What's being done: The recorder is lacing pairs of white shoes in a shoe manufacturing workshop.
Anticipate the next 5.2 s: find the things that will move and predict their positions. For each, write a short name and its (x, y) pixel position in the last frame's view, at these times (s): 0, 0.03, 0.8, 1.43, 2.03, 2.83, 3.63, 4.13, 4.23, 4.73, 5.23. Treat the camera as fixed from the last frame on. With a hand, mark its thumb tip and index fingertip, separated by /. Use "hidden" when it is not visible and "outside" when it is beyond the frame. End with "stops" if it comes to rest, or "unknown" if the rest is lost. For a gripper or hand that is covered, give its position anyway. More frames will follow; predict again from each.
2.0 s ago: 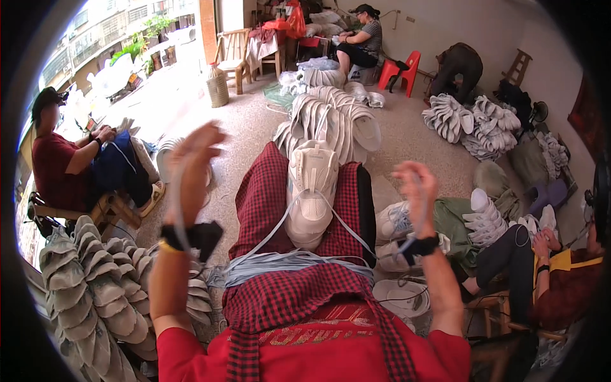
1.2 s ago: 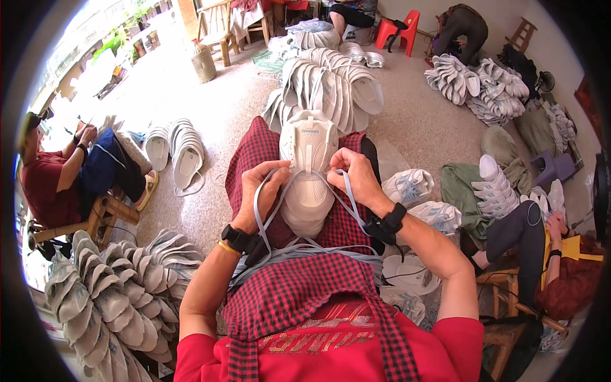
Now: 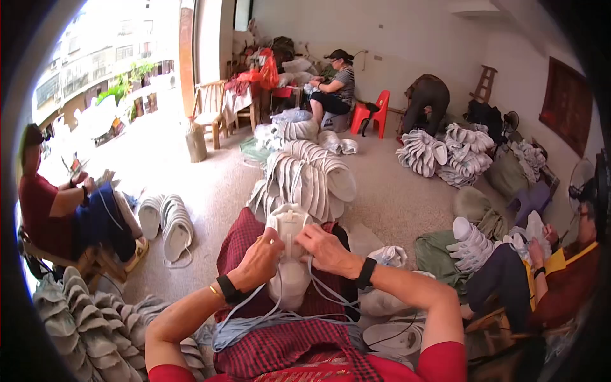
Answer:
light blue shoelace: (296, 270) (297, 270) (292, 257) (289, 256) (287, 259) (290, 260) (289, 251) (291, 245) (293, 247) (290, 245) (287, 244)
left hand: (273, 254)/(277, 247) (274, 255)/(280, 247) (267, 257)/(275, 252) (270, 255)/(278, 247) (265, 258)/(269, 252) (286, 251)/(278, 247) (293, 177)/(294, 183) (299, 160)/(307, 155) (308, 174)/(316, 177) (308, 173)/(310, 191) (263, 32)/(264, 31)
right hand: (303, 255)/(305, 242) (304, 255)/(303, 242) (307, 259)/(302, 251) (303, 252)/(301, 245) (304, 246)/(296, 250) (296, 242)/(303, 239) (305, 213)/(307, 219) (324, 158)/(319, 164) (322, 162)/(318, 168) (312, 183)/(304, 187) (309, 235)/(301, 233)

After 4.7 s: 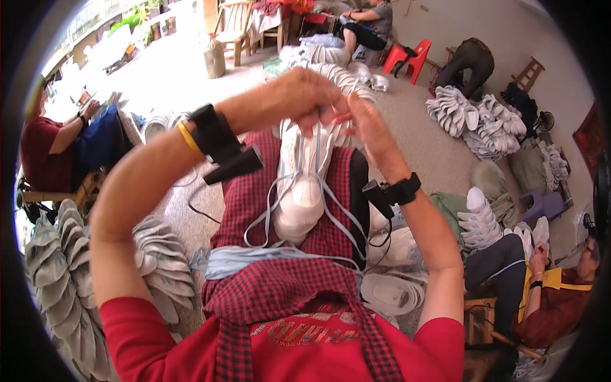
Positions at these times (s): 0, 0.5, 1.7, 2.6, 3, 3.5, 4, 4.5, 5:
light blue shoelace: (305, 175) (303, 174) (310, 168) (300, 166) (300, 138) (313, 138) (314, 142) (310, 137) (307, 167)
left hand: (344, 92)/(341, 114) outside (266, 28)/(275, 10) (294, 192)/(295, 172) (297, 209)/(302, 199) (295, 181)/(294, 175) (296, 193)/(289, 175) (296, 165)/(291, 160) (222, 137)/(234, 141)
right hand: (342, 107)/(332, 110) (328, 167)/(318, 163) (307, 94)/(302, 108) (283, 102)/(284, 112) (280, 38)/(281, 42) (302, 47)/(297, 67) (314, 36)/(313, 60) (302, 20)/(307, 51) (480, 58)/(481, 78)

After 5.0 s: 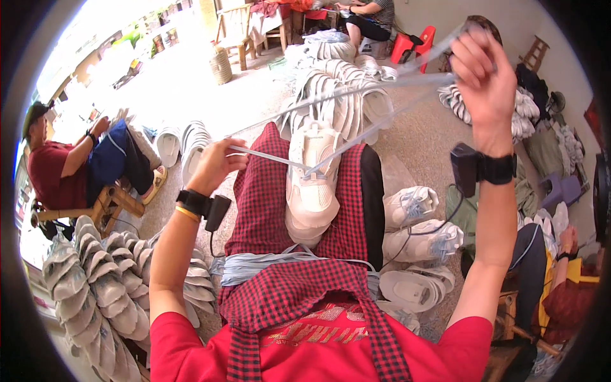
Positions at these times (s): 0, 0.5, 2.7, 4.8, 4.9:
light blue shoelace: (315, 166) (312, 171) (287, 232) (315, 190) (315, 190)
left hand: (230, 142)/(243, 144) (165, 147)/(171, 142) unknown
right hand: (484, 34)/(488, 56) (427, 159)/(425, 160) (551, 149)/(546, 132) (339, 183)/(331, 173) (339, 184)/(331, 173)

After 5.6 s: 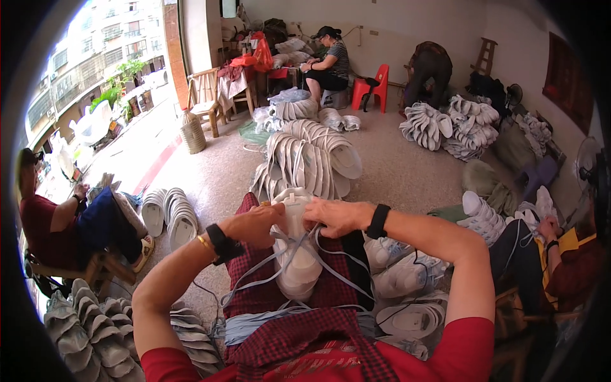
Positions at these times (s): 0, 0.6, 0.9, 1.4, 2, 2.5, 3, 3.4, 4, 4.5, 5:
light blue shoelace: (298, 244) (297, 247) (297, 243) (296, 245) (299, 232) (296, 232) (298, 236) (298, 234) (298, 235) (300, 233) (294, 235)
left hand: (274, 239)/(284, 235) (288, 232)/(280, 231) (304, 200)/(305, 202) (297, 187)/(307, 202) (111, 198)/(117, 193) (272, 232)/(270, 227) (282, 241)/(282, 236) (272, 233)/(272, 227) (273, 226)/(271, 225) (284, 241)/(282, 234) (273, 235)/(271, 232)
right hand: (320, 229)/(312, 227) (303, 199)/(302, 200) (305, 190)/(300, 198) (310, 209)/(309, 207) (462, 169)/(457, 166) (325, 222)/(325, 217) (313, 228)/(318, 222) (317, 227)/(323, 228) (317, 231)/(321, 230) (354, 188)/(353, 195) (323, 252)/(322, 244)

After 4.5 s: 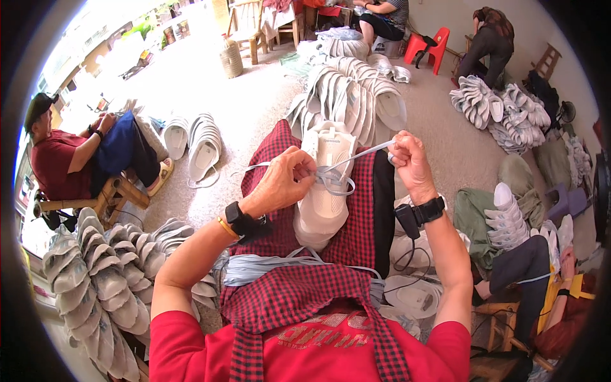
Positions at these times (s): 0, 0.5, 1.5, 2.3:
left hand: (311, 178)/(310, 170) (300, 169)/(298, 166) (306, 138)/(304, 130) (331, 147)/(318, 138)
right hand: (400, 138)/(398, 144) (352, 200)/(352, 191) (352, 149)/(352, 138) (344, 148)/(348, 143)

